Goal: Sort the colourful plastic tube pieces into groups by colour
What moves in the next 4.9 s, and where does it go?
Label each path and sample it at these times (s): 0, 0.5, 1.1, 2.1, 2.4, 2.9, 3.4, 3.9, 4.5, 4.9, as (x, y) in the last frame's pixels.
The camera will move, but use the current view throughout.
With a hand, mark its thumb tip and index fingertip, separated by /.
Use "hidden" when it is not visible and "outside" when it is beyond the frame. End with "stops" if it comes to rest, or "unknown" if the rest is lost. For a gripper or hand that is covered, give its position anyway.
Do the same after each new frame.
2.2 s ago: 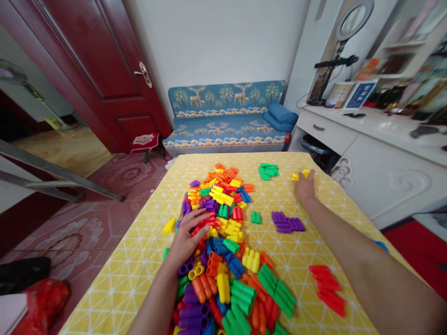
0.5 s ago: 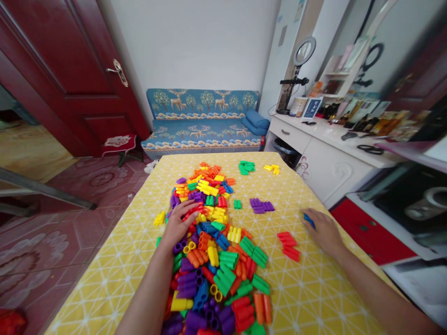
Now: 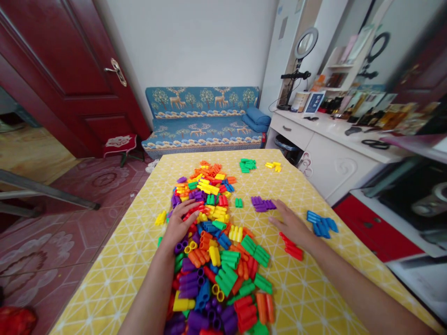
yellow tube piece: (204, 185) (204, 185) (204, 185) (204, 185) (204, 185) (204, 185) (204, 185) (221, 185) (221, 197) (218, 210)
yellow tube piece: (213, 190) (213, 190) (213, 190) (213, 190) (213, 190) (213, 190) (213, 190) (228, 190) (233, 202) (226, 212)
left hand: (198, 212)/(200, 204) (198, 211)/(201, 204) (200, 214)/(201, 205) (189, 182)/(186, 183) (188, 185)/(183, 192) (200, 204)/(199, 196) (218, 230)/(223, 218) (217, 196)/(227, 187) (219, 202)/(223, 191) (217, 212)/(218, 204)
right hand: (272, 217)/(271, 200) (251, 211)/(251, 196) (218, 229)/(216, 208) (231, 209)/(225, 211) (231, 209)/(225, 211) (230, 209)/(226, 207) (229, 211)/(225, 207) (230, 210)/(225, 208) (231, 209)/(226, 207) (232, 210)/(228, 205)

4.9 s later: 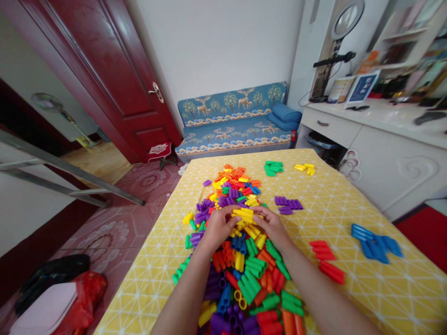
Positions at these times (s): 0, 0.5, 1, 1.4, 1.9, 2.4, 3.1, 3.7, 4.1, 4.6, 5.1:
orange tube piece: hidden hidden hidden hidden (219, 227) (221, 210) (247, 218) (329, 195) (325, 195) stops
green triple tube piece: (283, 270) (283, 270) (283, 270) (283, 270) (283, 270) (283, 270) (283, 270) (283, 270) (283, 270) (321, 245) (293, 196)
left hand: (239, 217)/(240, 208) (241, 220)/(242, 214) (231, 211)/(231, 207) (225, 207)/(225, 200) (223, 240)/(227, 219) (232, 215)/(229, 199) (245, 224)/(244, 204) (237, 220)/(241, 215) stops
right hand: (254, 215)/(251, 210) (247, 221)/(244, 213) (250, 216)/(249, 209) (251, 214)/(248, 213) (250, 216)/(249, 213) (244, 225)/(241, 207) (244, 226)/(247, 210) (324, 198)/(328, 189) (330, 201)/(331, 199) (321, 252)/(311, 236) (289, 200)/(290, 194)

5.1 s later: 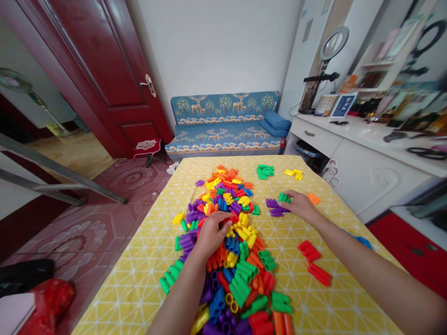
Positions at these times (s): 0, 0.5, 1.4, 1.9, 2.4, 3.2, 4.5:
green triple tube piece: (284, 198) (270, 182) stops
green tube piece: hidden hidden hidden (215, 221) (229, 218) (246, 216) (274, 179)
left hand: (231, 222)/(236, 216) (231, 222)/(236, 216) (219, 220)/(215, 203) (212, 227)/(218, 215) (234, 224)/(234, 213) (229, 227)/(227, 215) (227, 227)/(226, 215)
right hand: (280, 203)/(281, 197) (270, 186)/(274, 178) (243, 224)/(241, 213) (243, 224)/(240, 215) (234, 232)/(233, 213) (244, 221)/(249, 214) (260, 194)/(261, 187)

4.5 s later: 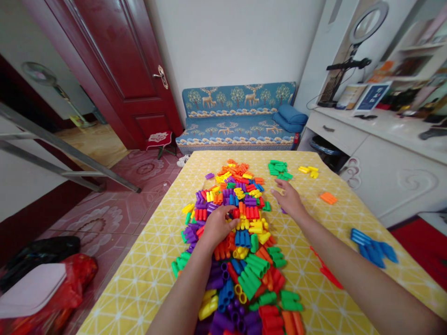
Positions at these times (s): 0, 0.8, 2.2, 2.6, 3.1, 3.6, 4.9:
right hand: (272, 191)/(273, 184) (256, 218)/(255, 209) stops

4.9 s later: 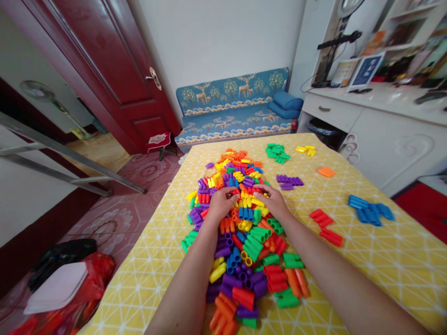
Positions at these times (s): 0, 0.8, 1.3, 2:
red tube piece: (254, 190) (255, 191) (259, 187) (312, 211)
right hand: (255, 193)/(254, 187) (256, 194)/(254, 187) (261, 194)/(260, 184) (315, 230)/(313, 209)

